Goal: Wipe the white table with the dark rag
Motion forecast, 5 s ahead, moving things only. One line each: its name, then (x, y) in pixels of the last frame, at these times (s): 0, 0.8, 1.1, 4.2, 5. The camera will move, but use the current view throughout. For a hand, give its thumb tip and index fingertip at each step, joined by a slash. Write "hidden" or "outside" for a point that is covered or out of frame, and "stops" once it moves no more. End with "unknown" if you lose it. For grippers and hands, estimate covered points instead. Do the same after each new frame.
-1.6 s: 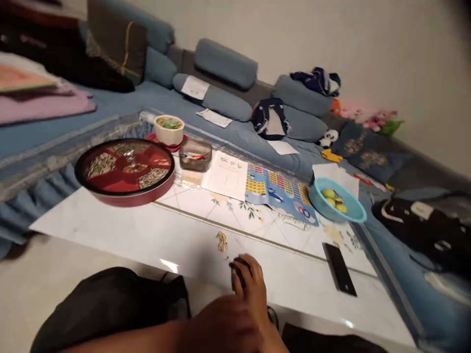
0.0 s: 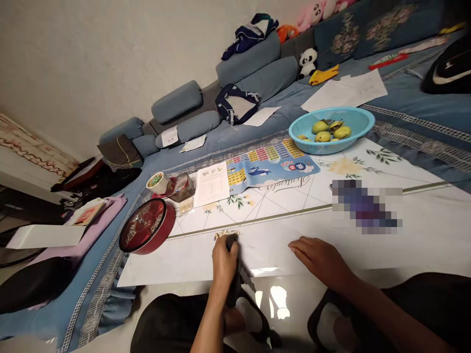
dark rag: (233, 253) (228, 244) (233, 244) (137, 267) (189, 272)
pile of seed shells: (223, 235) (246, 234) stops
left hand: (231, 246)/(232, 241) (220, 223)/(222, 221) (232, 223)/(235, 216) (128, 257)/(130, 254) (172, 260)/(172, 261)

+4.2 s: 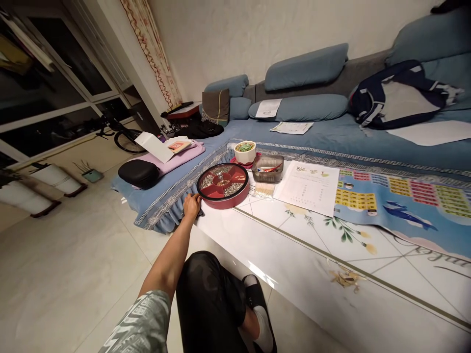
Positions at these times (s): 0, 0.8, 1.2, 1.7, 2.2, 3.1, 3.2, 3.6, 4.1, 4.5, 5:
dark rag: (199, 209) (244, 252) (252, 243) (308, 251) (301, 244) (391, 313) (373, 298) (391, 273) (371, 283) (369, 315) (377, 280)
pile of seed shells: (345, 278) (345, 278) (345, 278) (345, 278) (345, 278) (367, 287) (372, 295) stops
left hand: (198, 197)/(199, 195) (236, 230)/(233, 230) (253, 244)/(253, 232) (309, 239)/(312, 232) (315, 241)/(313, 234) (391, 293)/(375, 274) (383, 277)/(367, 259) (405, 277)/(398, 266) (390, 292)/(364, 273) (388, 310)/(367, 285) (399, 291)/(375, 259)

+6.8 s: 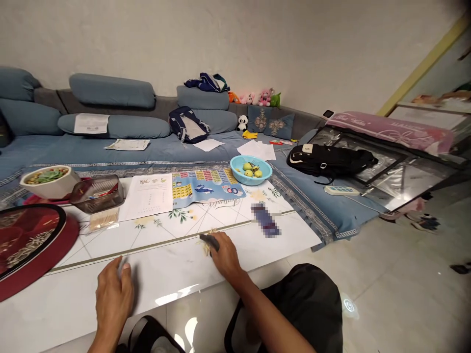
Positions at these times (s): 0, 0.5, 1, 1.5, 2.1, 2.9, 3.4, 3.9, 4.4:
dark rag: (210, 240) (197, 232) (187, 239) (190, 234) (164, 236) (195, 237) (194, 240) (167, 269) (182, 244)
pile of seed shells: (207, 249) (207, 249) (187, 251) (182, 249) (174, 256) (174, 256) (174, 256) (176, 248) (178, 248)
left hand: (129, 263)/(124, 255) (135, 263)/(132, 256) (135, 263)/(133, 256) (135, 263)/(133, 256) (134, 263)/(133, 257) (135, 264)/(135, 257) (134, 264)/(135, 257) (135, 264)/(136, 256) (125, 267)/(130, 259)
right hand: (220, 243)/(213, 232) (206, 234)/(197, 227) (196, 244)/(189, 234) (197, 235)/(188, 229) (174, 238)/(161, 238) (201, 245)/(194, 239) (196, 251)/(188, 241) (177, 276)/(164, 268) (188, 248)/(181, 239)

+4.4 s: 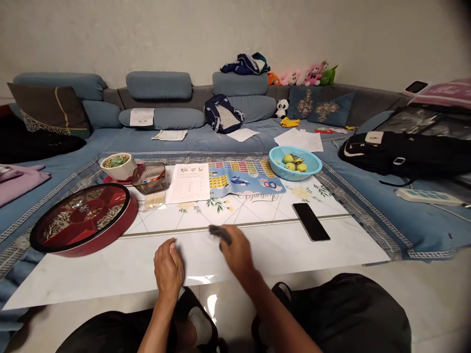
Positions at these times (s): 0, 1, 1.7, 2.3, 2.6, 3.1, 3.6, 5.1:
dark rag: (220, 233) (218, 212) (208, 215) (198, 217) (210, 231) (247, 221) (238, 216) (193, 268)
pile of seed shells: (215, 236) (218, 237) (214, 240) (204, 246) stops
right hand: (226, 238)/(220, 228) (224, 219)/(216, 214) unknown

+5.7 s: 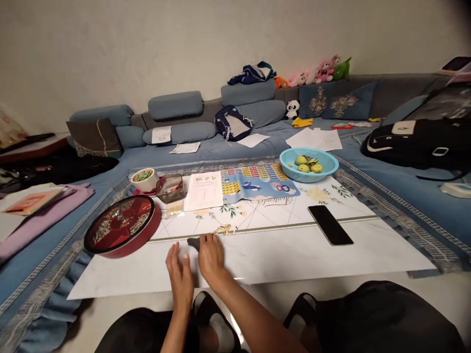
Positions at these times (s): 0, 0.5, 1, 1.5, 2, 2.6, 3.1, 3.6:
dark rag: (194, 243) (219, 248) (207, 227) (218, 213) (218, 233) (230, 227) (220, 235) (180, 238)
left hand: (185, 255)/(180, 243) (215, 251)/(211, 241) (210, 225)/(204, 223) (223, 211)/(222, 210) (225, 226)/(223, 225) (229, 215)/(225, 220) (221, 234)/(215, 225) (189, 240)/(186, 231)
right hand: (202, 248)/(197, 240) (277, 274)/(266, 269) (277, 262)/(271, 266) (277, 264)/(274, 269) (279, 266)/(278, 272) stops

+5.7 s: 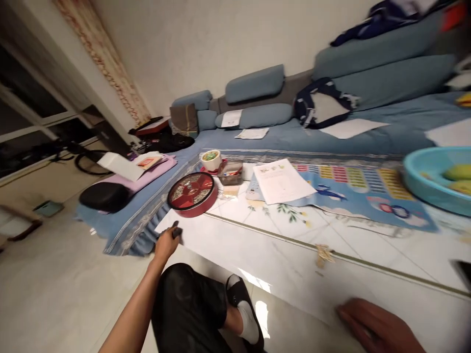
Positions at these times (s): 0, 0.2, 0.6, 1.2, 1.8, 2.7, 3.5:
dark rag: (176, 231) (226, 244) (317, 293) (346, 271) (318, 233) (424, 280) (360, 271)
pile of seed shells: (323, 255) (323, 255) (323, 255) (369, 255) outside stops
left hand: (181, 237)/(183, 228) (224, 253)/(229, 237) (305, 292)/(335, 293) (337, 279)/(360, 264) (310, 236)/(324, 228) (408, 282)/(437, 297) (346, 269)/(361, 280)
right hand: (340, 315)/(338, 317) (343, 309)/(347, 321) (347, 313)/(345, 320) (373, 325)/outside (365, 322)/(388, 352) stops

